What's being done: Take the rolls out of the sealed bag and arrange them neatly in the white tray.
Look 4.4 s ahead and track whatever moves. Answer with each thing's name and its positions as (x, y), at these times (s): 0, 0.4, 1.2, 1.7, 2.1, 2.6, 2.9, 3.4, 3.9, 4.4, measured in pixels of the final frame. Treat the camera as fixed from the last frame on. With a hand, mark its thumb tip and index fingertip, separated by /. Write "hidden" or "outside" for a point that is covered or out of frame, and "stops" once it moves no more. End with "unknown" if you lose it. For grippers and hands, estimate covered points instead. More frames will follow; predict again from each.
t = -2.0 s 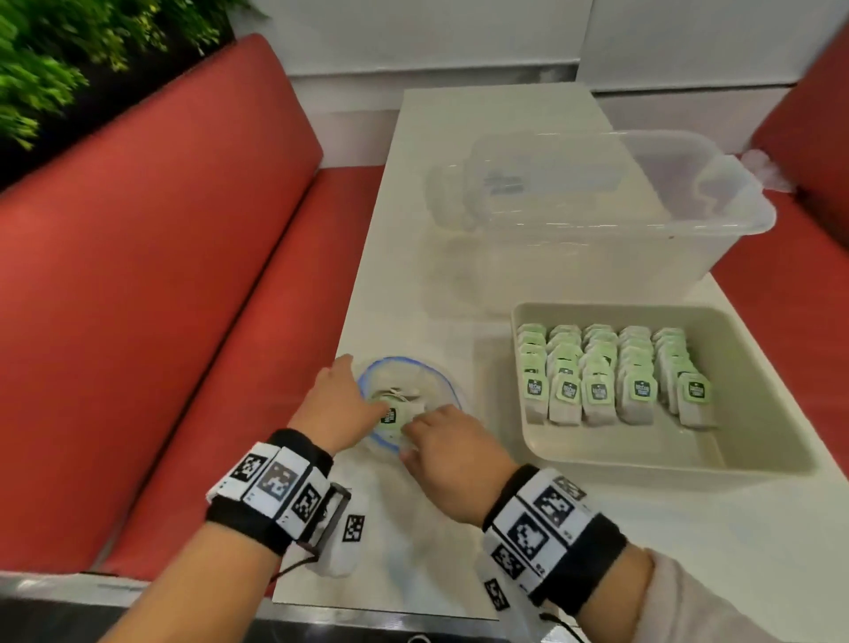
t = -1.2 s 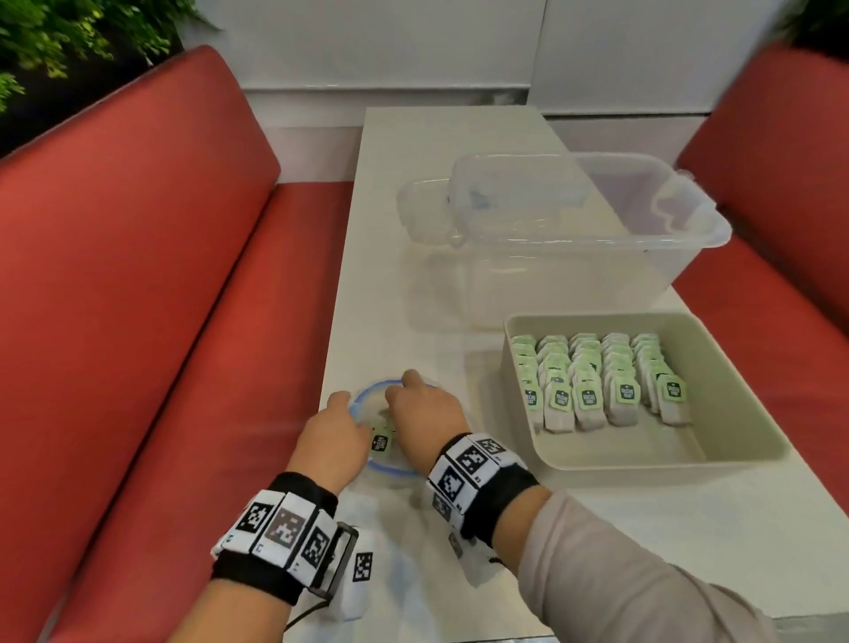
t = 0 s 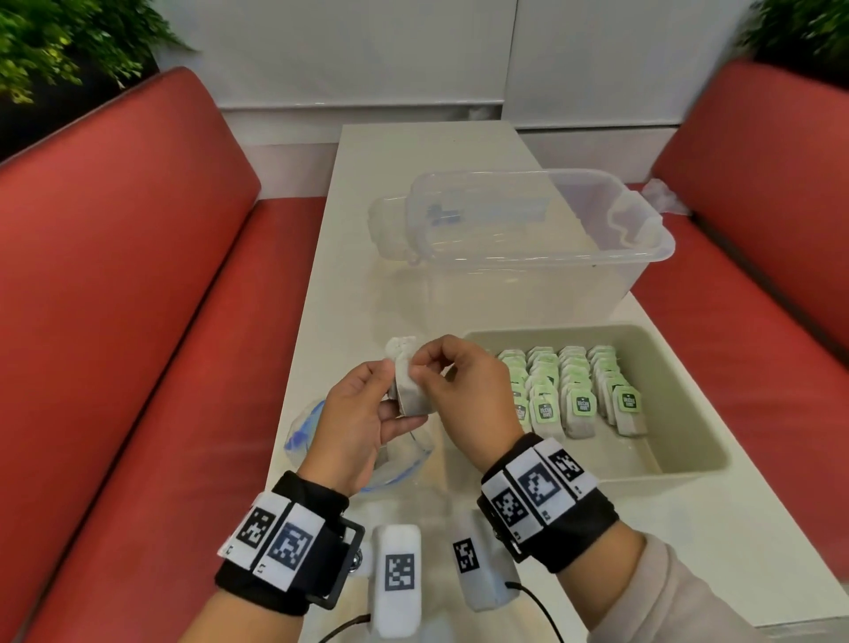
white roll with green tag: (409, 379) (414, 369) (424, 368) (458, 370) (497, 375) (493, 449) (489, 430) stops
white roll with green tag: (403, 369) (409, 358) (410, 352) (450, 375) (438, 358) (435, 379) (435, 379) (456, 372) (485, 360) (498, 362)
left hand: (389, 359)/(411, 368) (401, 357)/(417, 367) (429, 376)/(431, 352) (470, 379)/(474, 376) (437, 364)/(450, 363) (433, 382)/(449, 380) (436, 386)/(447, 384) (449, 383)/(439, 369) (471, 365)/(477, 354) (481, 366)/(479, 341)
right hand: (414, 366)/(412, 365) (420, 373)/(421, 379) (449, 372)/(448, 376) (459, 339)/(475, 369) (498, 354)/(505, 367) (509, 426)/(503, 426) (502, 413)/(496, 409) (480, 348)/(457, 326) (498, 343)/(500, 339) (508, 342)/(505, 340)

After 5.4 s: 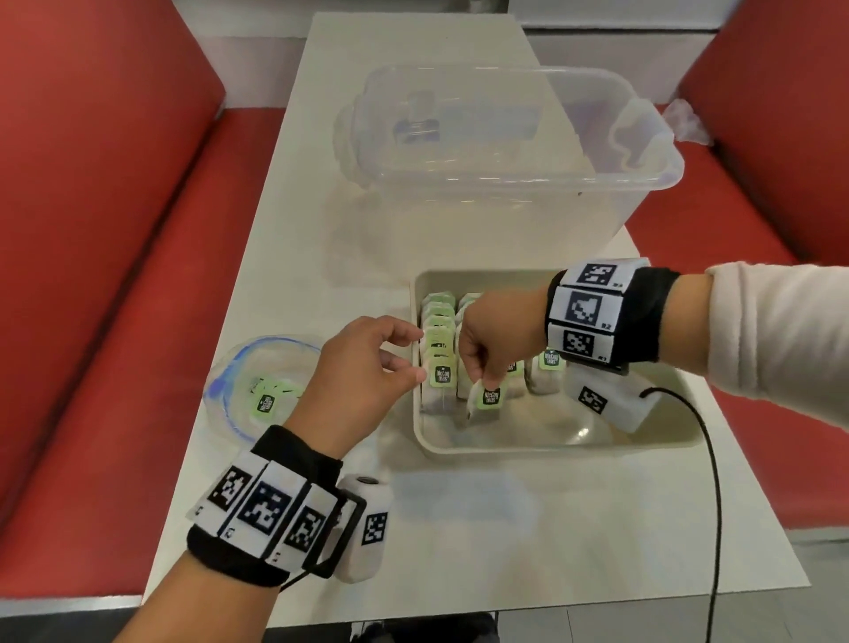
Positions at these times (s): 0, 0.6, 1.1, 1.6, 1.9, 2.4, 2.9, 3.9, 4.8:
clear zip bag with blue seal: (261, 390) (261, 390) (261, 390) (261, 390) (247, 415) (262, 406) (281, 399) stops
white roll with green tag: (487, 399) (475, 387) (467, 386) (473, 380) stops
white roll with green tag: hidden hidden hidden hidden hidden hidden (261, 350) (394, 324) (518, 386)
white roll with green tag: hidden hidden hidden hidden hidden hidden hidden (352, 302) (421, 328)
white roll with green tag: hidden hidden hidden hidden hidden hidden hidden (352, 335) (412, 357)
left hand: (426, 367)/(426, 334) (427, 368)/(426, 336) (425, 365)/(425, 336) (250, 375)/(216, 343) (240, 415)/(240, 380) (238, 416)/(242, 370) (190, 331)/(191, 297) (394, 344)/(382, 299) (438, 349)/(430, 325)
right hand: (482, 386)/(476, 380) (480, 363)/(478, 356) (505, 388)/(467, 409) (384, 341)/(372, 342) (289, 406)/(273, 399) (284, 404)/(278, 401) (276, 347)/(279, 326) (409, 294)/(404, 295) (518, 365)/(514, 360)

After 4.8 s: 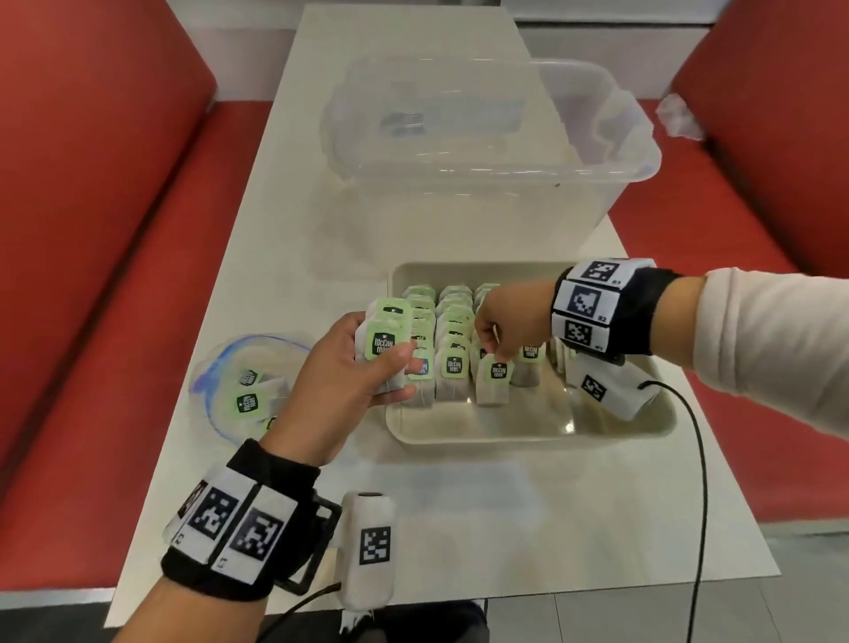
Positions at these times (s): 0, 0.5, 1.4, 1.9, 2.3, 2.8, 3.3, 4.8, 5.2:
white roll with green tag: (390, 318) (389, 317) (457, 301) (540, 379) (530, 369) (521, 370) (530, 370) stops
white roll with green tag: hidden hidden hidden hidden hidden hidden (435, 324) (593, 375) (600, 372)
white roll with green tag: (383, 347) (382, 346) (431, 343) (435, 338) (436, 337) (434, 336) (440, 332) (669, 288) (665, 293)
left hand: (410, 340)/(403, 316) (408, 338)/(401, 315) (460, 341)/(465, 312) (461, 335)/(467, 310) (461, 335)/(466, 307) (459, 332)/(461, 308) (431, 303)/(440, 299) (580, 366)/(583, 356) (590, 366)/(588, 363)
right hand: (497, 357)/(493, 352) (515, 388)/(491, 399) (467, 289)/(468, 295) (537, 367)/(539, 357) (537, 350)/(532, 343) (553, 391)/(531, 400) (478, 340)/(480, 342) (698, 269)/(705, 291) (692, 273)/(702, 296)

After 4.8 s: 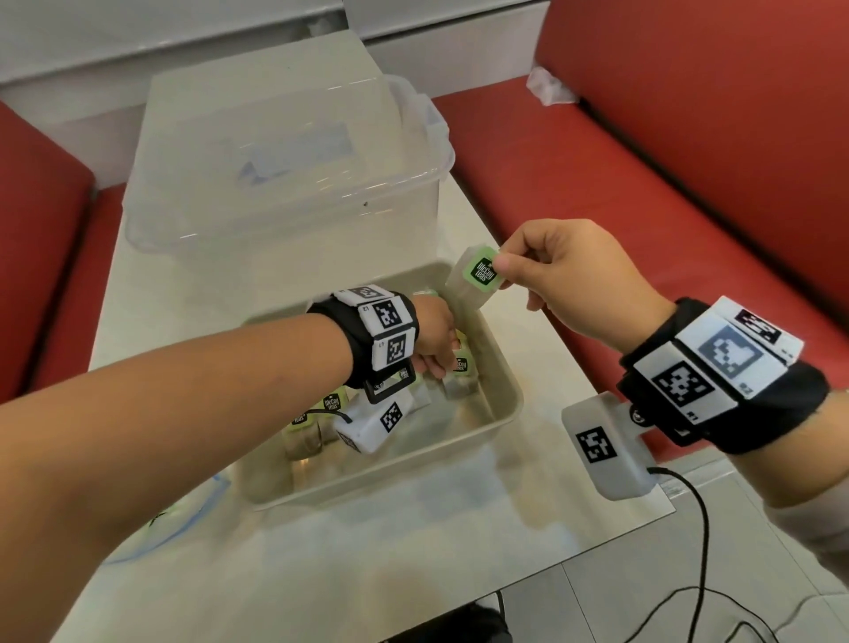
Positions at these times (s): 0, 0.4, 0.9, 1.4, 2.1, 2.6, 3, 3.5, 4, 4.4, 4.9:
clear zip bag with blue seal: (170, 521) (170, 521) (170, 521) (170, 521) (170, 521) (170, 521) (170, 521) (170, 521) (170, 521) (142, 512) (132, 506)
white roll with green tag: (474, 278) (472, 284) (472, 285) (444, 335) (461, 382) (464, 388) (470, 390) (461, 379) stops
left hand: (454, 365)/(451, 356) (456, 364)/(453, 363) (453, 388)/(473, 387) (465, 337)/(459, 321) (465, 379)/(463, 365) (453, 381)/(460, 381) (460, 401)/(479, 403) (414, 327)/(421, 323) (91, 484)/(54, 418) (92, 559)/(74, 494) (86, 549)/(70, 486)
right hand: (489, 255)/(497, 274) (486, 260)/(495, 280) (487, 263)/(495, 281) (449, 317)/(459, 319) (482, 347)/(487, 326) (483, 337)/(478, 315) (486, 337)/(480, 298) (476, 325)/(482, 289) (90, 507)/(49, 519) (140, 517)/(117, 477) (126, 535)/(132, 511)

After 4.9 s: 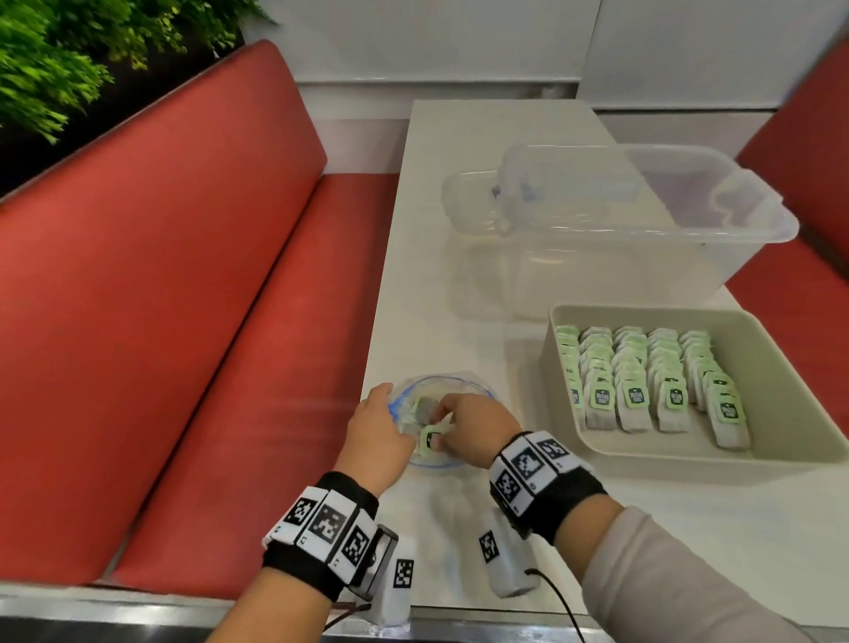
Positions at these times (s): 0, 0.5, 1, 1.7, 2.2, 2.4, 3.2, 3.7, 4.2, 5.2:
white roll with green tag: hidden hidden hidden (523, 341) (490, 362) (500, 365) (570, 340) (607, 346) (614, 407) (574, 429)
white roll with green tag: hidden hidden hidden hidden hidden hidden (505, 338) (527, 327) (524, 345) (517, 361)
left hand: (404, 435)/(391, 384) (404, 436)/(396, 395) (410, 423)/(398, 388) (419, 411)/(378, 369) (466, 324)/(521, 336) (474, 333)/(522, 338) (559, 364)/(548, 331) (579, 347)/(566, 319) (558, 349)/(548, 334) (536, 366)/(548, 350)
right hand: (432, 436)/(431, 421) (429, 435)/(432, 417) (431, 429)/(434, 408) (496, 334)/(517, 318) (470, 348)/(492, 326) (475, 357)/(507, 328) (575, 309)/(569, 316) (613, 335)/(625, 326) (609, 398)/(606, 389) (608, 435)/(570, 446)

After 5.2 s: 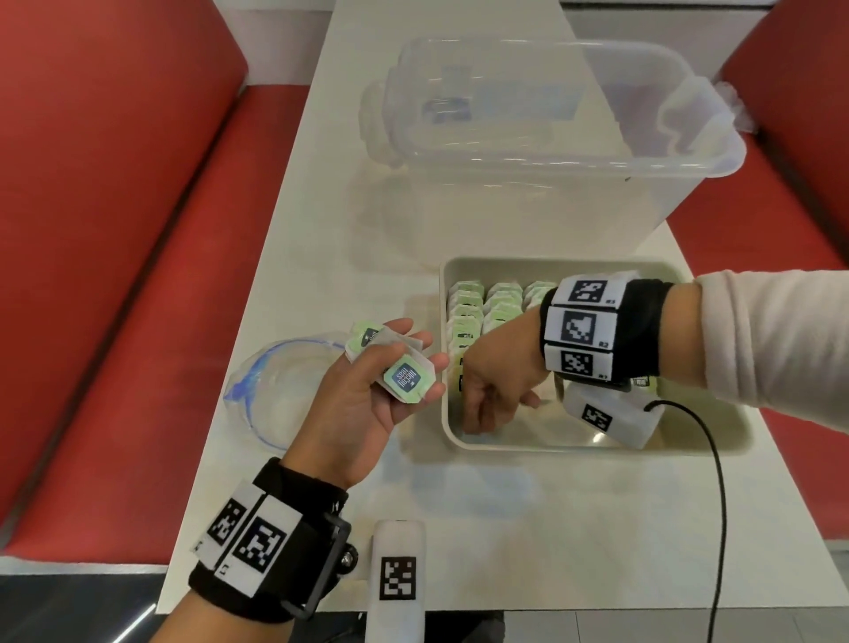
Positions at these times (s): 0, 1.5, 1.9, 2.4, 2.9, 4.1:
white roll with green tag: (367, 339) (481, 277) (524, 331) (510, 394) stops
white roll with green tag: hidden (448, 322) (426, 325) (422, 338) (422, 336) (557, 401)
white roll with green tag: hidden (455, 330) (432, 333) (430, 345) (429, 344) (443, 337)
left hand: (401, 342)/(417, 322) (464, 301)/(498, 302) (442, 307)/(465, 294) (430, 322)/(458, 308) (423, 343)/(437, 310) (438, 308)/(460, 317)
right hand: (498, 412)/(461, 422) (475, 260)/(473, 246) (522, 322)/(524, 313) (513, 373)/(506, 365) (490, 342)/(497, 330) (555, 389)/(560, 382)

